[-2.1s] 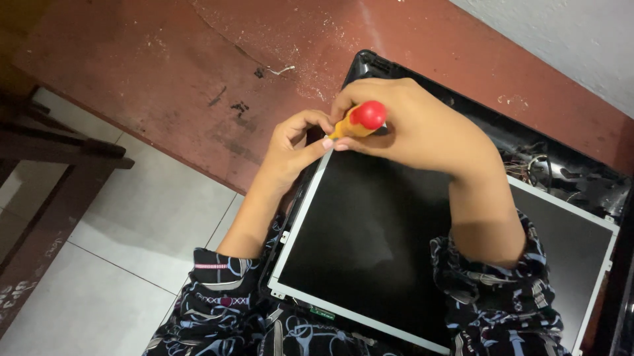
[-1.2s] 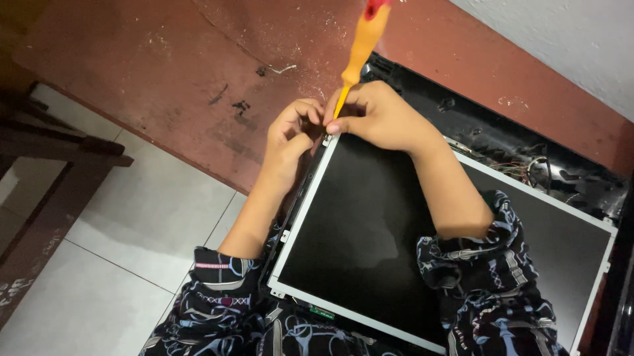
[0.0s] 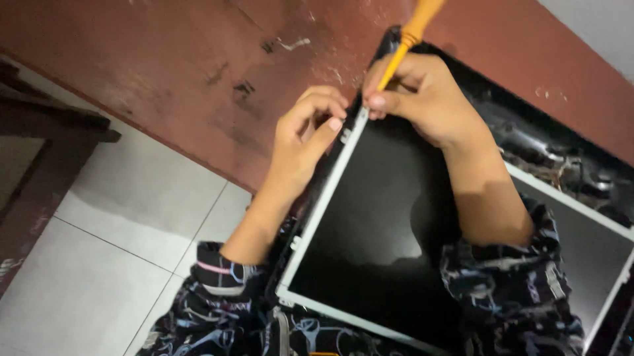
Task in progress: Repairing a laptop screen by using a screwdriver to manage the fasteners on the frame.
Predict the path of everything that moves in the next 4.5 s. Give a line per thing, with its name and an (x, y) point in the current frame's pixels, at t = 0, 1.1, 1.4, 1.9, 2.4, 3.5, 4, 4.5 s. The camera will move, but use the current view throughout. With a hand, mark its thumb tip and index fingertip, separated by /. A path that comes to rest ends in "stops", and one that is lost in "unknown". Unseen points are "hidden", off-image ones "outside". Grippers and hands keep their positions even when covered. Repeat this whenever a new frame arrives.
yellow screwdriver with red cap: (414, 32) (429, 2) outside outside (503, 32) (457, 22) (465, 37) (477, 41)
left hand: (340, 117)/(341, 120) (248, 29)/(249, 26) (237, 22)/(249, 22) (220, 19)/outside outside (493, 17)/outside (477, 15)/(471, 42) (487, 59)/(469, 26)
right hand: (367, 101)/(369, 104) (379, 83)/(382, 81) (378, 80)/(379, 78) (415, 39)/(416, 46) (419, 60)/(421, 60) (429, 99)/(415, 84) (427, 78)/(405, 74) (434, 89)/(411, 71)

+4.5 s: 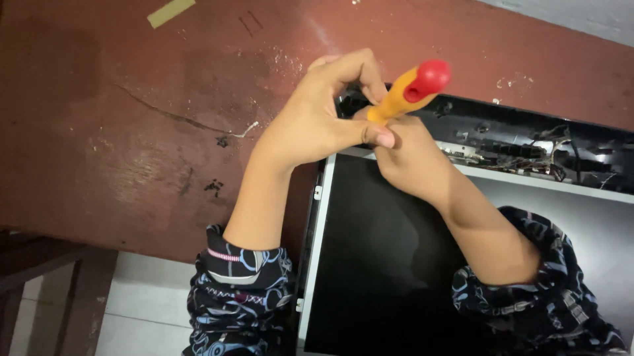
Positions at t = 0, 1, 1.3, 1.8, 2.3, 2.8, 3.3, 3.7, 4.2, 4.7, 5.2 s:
yellow screwdriver with red cap: (398, 100) (397, 127) (388, 120) (382, 118) (391, 104) (390, 99) (386, 110) (386, 111) (378, 103) (378, 108) (380, 96)
left hand: (400, 141)/(376, 108) (388, 137)/(395, 134) (386, 159)/(372, 124) (369, 138)/(396, 130) (376, 154)/(383, 141) (375, 149)/(385, 133) (377, 154)/(369, 136) (373, 147)/(356, 133) (376, 147)/(359, 129) (374, 150)/(372, 126) (380, 147)/(359, 128)
right hand: (383, 137)/(354, 129) (376, 130)/(363, 136) (354, 139)/(352, 144) (364, 134)/(341, 134) (367, 134)/(350, 136) (364, 132)/(350, 136) (361, 136)/(353, 139) (352, 136)/(349, 134) (356, 132)/(351, 131) (350, 138)/(351, 133) (354, 132)/(359, 132)

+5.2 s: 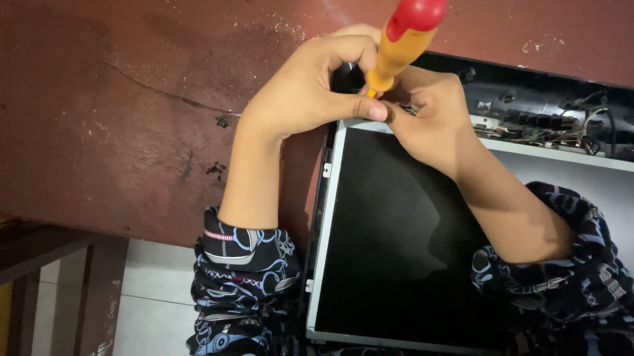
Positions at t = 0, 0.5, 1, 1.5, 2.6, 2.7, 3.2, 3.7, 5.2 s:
yellow screwdriver with red cap: (393, 57) (402, 50) (422, 65) (433, 61) (388, 80) (391, 86) (391, 71) (447, 35) (459, 19)
left hand: (394, 116)/(370, 95) (382, 91)/(387, 89) (386, 86)/(391, 84) (384, 88)/(393, 82) (386, 118)/(380, 99) (386, 123)/(384, 99) (368, 83)/(382, 39) (355, 114)/(362, 97) (190, 121)/(194, 118)
right hand: (364, 103)/(368, 103) (373, 102)/(373, 105) (363, 104)/(378, 107) (366, 102)/(370, 109) (368, 107)/(368, 114) (359, 111)/(358, 111) (368, 106)/(362, 115) (380, 82)/(377, 84) (387, 77)/(380, 79)

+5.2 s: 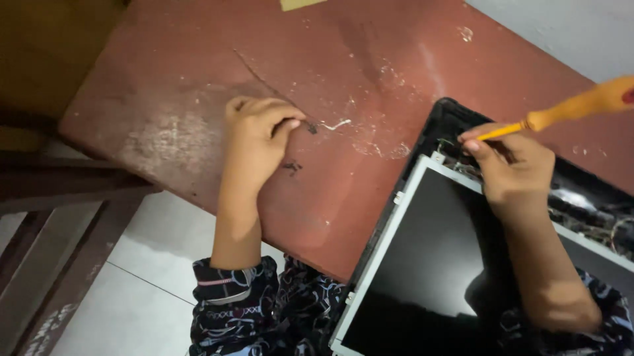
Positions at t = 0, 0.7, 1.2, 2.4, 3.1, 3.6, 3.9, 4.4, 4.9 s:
yellow screwdriver with red cap: (555, 115) (547, 113) (544, 110) (540, 108) stops
left hand: (295, 121)/(303, 120) (295, 130)/(310, 118) (291, 127)/(308, 120) (301, 124)/(304, 122) (295, 125)/(303, 134) (289, 123)/(299, 131) (292, 129)/(312, 133) (299, 133)/(317, 136) (299, 132)/(317, 129)

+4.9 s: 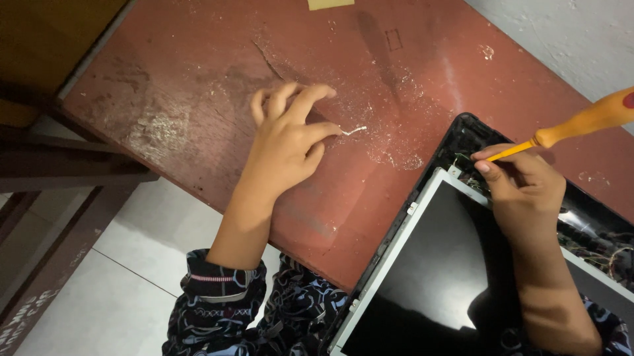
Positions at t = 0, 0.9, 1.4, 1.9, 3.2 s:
left hand: (320, 137)/(338, 136) (320, 133)/(324, 140) (319, 133)/(331, 135) (318, 127)/(331, 135) (319, 130)/(329, 146)

